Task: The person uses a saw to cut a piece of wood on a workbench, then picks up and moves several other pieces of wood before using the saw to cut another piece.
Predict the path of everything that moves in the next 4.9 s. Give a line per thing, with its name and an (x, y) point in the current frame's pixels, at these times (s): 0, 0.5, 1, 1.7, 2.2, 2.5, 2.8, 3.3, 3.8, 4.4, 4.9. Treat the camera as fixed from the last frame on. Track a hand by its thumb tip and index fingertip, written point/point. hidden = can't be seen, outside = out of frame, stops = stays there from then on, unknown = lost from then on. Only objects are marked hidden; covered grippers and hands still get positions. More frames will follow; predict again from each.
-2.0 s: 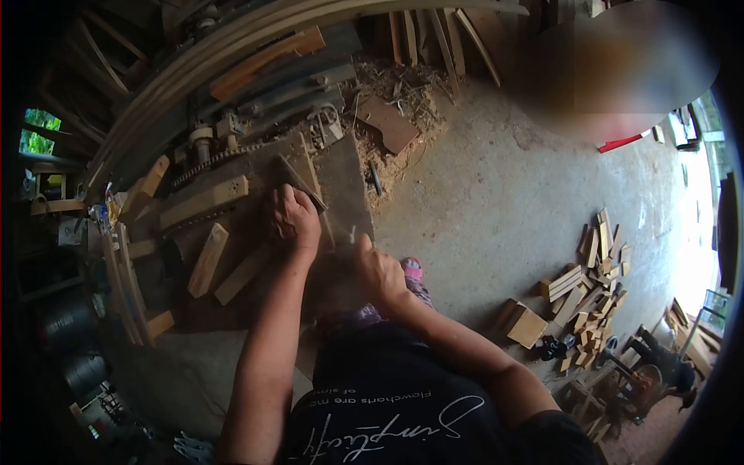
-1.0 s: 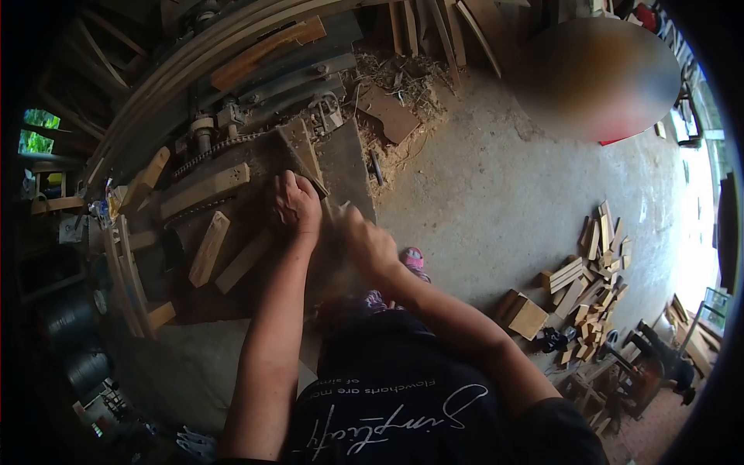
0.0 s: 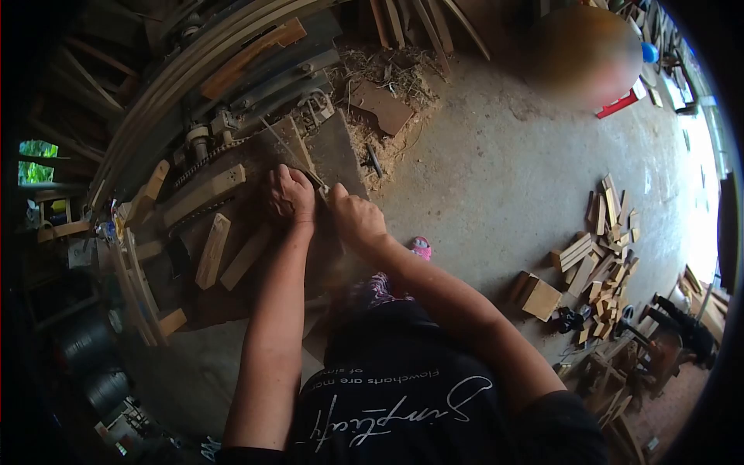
narrow hand saw with pale handle: (306, 167) (324, 190) (304, 171) (304, 169) (302, 165) (295, 160) (301, 163) (302, 168) (349, 211) (289, 192) (286, 187)
left hand: (290, 171)/(289, 178) (290, 168)/(289, 174) (290, 169)/(288, 175) (290, 168)/(289, 174) (290, 169)/(288, 175) (289, 167)/(287, 174) (289, 168)/(288, 175) (290, 168)/(288, 175) (287, 168)/(287, 177) (286, 217)/(269, 211) (289, 214)/(273, 209)
right hand: (343, 206)/(347, 205) (363, 221)/(365, 219) (339, 206)/(344, 202) (340, 205)/(343, 199) (339, 202)/(342, 196) (333, 196)/(337, 191) (333, 198)/(337, 193) (336, 195)/(338, 193) (395, 258)/(399, 255) (315, 250)/(306, 228) unknown

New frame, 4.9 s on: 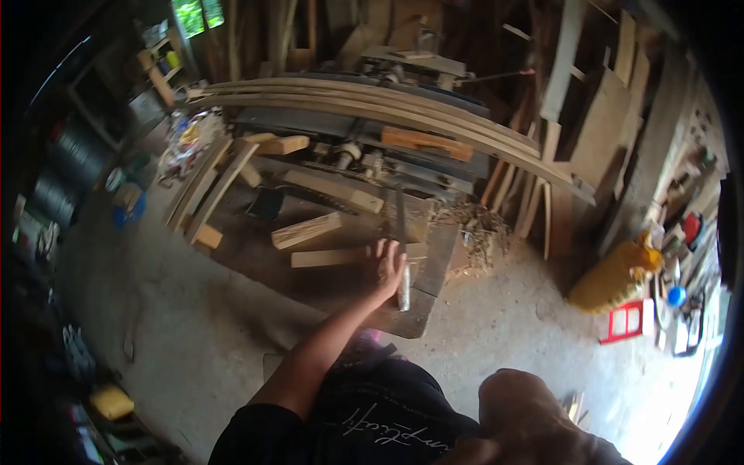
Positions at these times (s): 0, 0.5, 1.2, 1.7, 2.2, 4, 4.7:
narrow hand saw with pale handle: (402, 242) (402, 242) (402, 242) (402, 242) (402, 242) (407, 229) (388, 252)
left hand: (403, 256)/(396, 244) (401, 257)/(393, 245) (415, 267)/(430, 252) (404, 313)/(420, 274) (345, 265)/(363, 263) (159, 292)/(154, 293) (241, 356)/(232, 358)
right hand: (369, 462)/(398, 399) outside (492, 332)/(469, 290) (382, 400)/(394, 334) (378, 378)/(374, 349) (420, 289)/(428, 279) (397, 305)/(406, 292)

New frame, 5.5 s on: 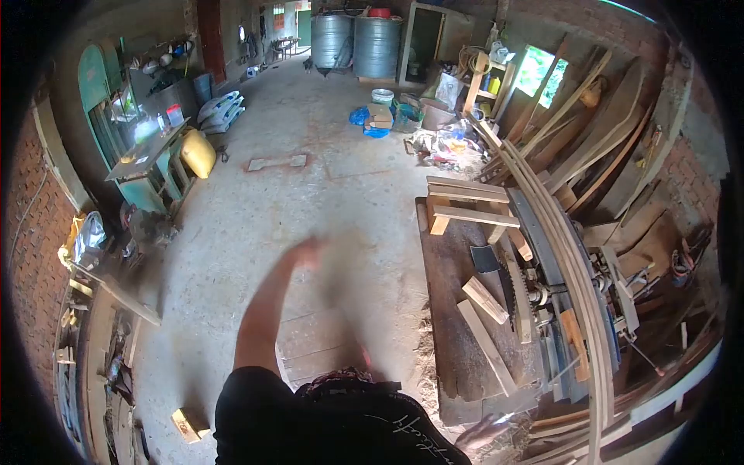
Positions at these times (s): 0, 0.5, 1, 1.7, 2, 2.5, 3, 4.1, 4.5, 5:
narrow hand saw with pale handle: (537, 394) (534, 398) (552, 396) (527, 421) (503, 424) (505, 410) (507, 404) (516, 395) (525, 384) (535, 380)
long straight wooden piece: (487, 346) (487, 346) (487, 346) (487, 346) (487, 346) (478, 342) (471, 340) (475, 337) (473, 338) (479, 338)
left hand: (321, 264)/(332, 240) (326, 240)/(328, 240) (331, 139)/(327, 134) (452, 196)/(450, 196) (497, 342)/(496, 342) (521, 380)/(518, 376) (518, 379)/(515, 374) (520, 378)/(517, 375) (522, 377)/(519, 373) (532, 372)/(526, 370)
right hand: (494, 417)/(510, 419) (492, 416)/(503, 420) (512, 411)/(515, 408) (500, 440)/(495, 433) (473, 452)/(466, 441) (477, 427)/(479, 431) (480, 421)/(483, 424) (493, 414)/(493, 415) (504, 402)/(506, 403) (520, 395)/(520, 396)

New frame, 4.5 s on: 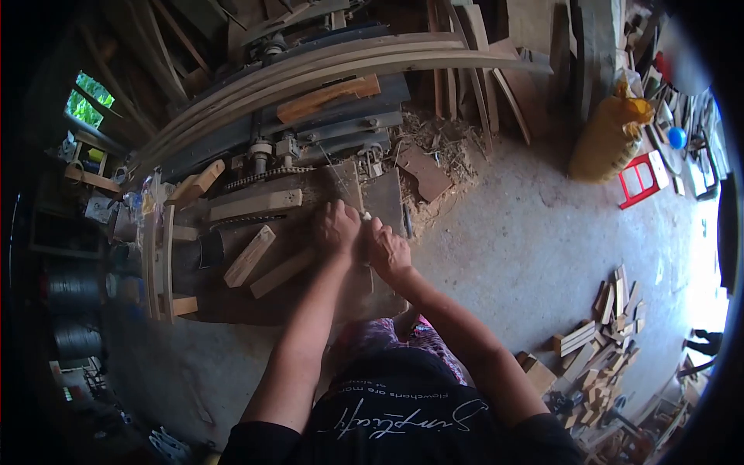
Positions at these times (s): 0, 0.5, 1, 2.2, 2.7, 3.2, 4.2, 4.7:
narrow hand saw with pale handle: (355, 202) (350, 186) (349, 172) (336, 152) (345, 154) (357, 173) (360, 175) (349, 163)
long straight wooden piece: (298, 263) (299, 251) (298, 238) stops
left hand: (345, 205)/(340, 208) (341, 188)/(337, 195) (331, 166)/(330, 173) stops
right hand: (376, 237)/(379, 232) (368, 215)/(371, 212) (365, 195)/(369, 187) (369, 182)/(370, 177) (373, 183)/(373, 178) (389, 198)/(392, 197) (393, 201)/(395, 196) (379, 190)/(382, 187)

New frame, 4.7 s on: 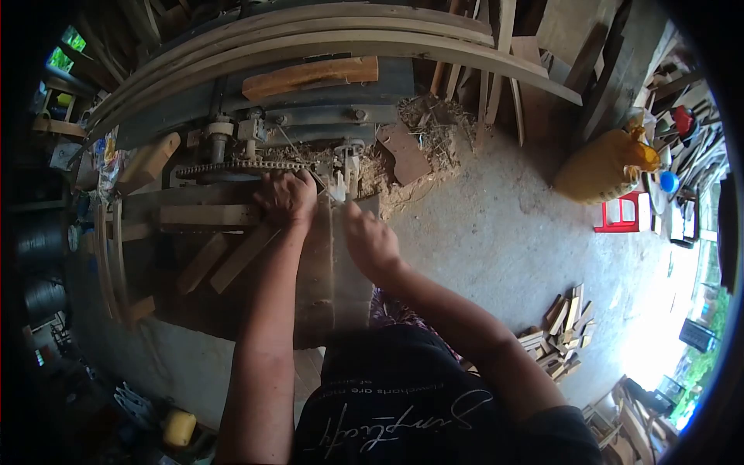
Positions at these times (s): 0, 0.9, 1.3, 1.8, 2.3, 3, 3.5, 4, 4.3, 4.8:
narrow hand saw with pale handle: (322, 185) (324, 186) (326, 186) (321, 180) (322, 179) (318, 174) (337, 202) (319, 173) (334, 197) (316, 170)
right hand: (355, 225)/(359, 222) (355, 225)/(358, 220) (356, 228)/(360, 224) (349, 219)/(352, 213) (352, 221)/(356, 216) (340, 210)/(346, 205) (369, 250)/(375, 243) (346, 216)/(350, 209) (365, 239)/(365, 231) (345, 212)/(348, 207)

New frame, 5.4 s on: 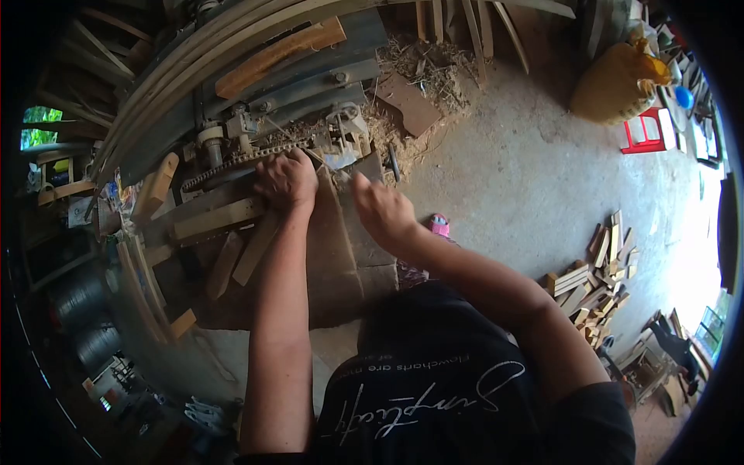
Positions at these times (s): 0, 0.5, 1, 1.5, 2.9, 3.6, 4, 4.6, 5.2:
narrow hand saw with pale handle: (322, 164) (301, 145) (336, 173) (303, 148) (326, 163) (330, 165) (318, 157) (323, 160) (293, 138)
right hand: (362, 196)/(364, 191) (341, 179)/(342, 167) (372, 202)/(370, 189) (341, 178)/(341, 170) (365, 200)/(367, 194) (373, 204)/(375, 196) (368, 197)/(368, 189) (368, 200)/(368, 188) (339, 173)/(338, 162)

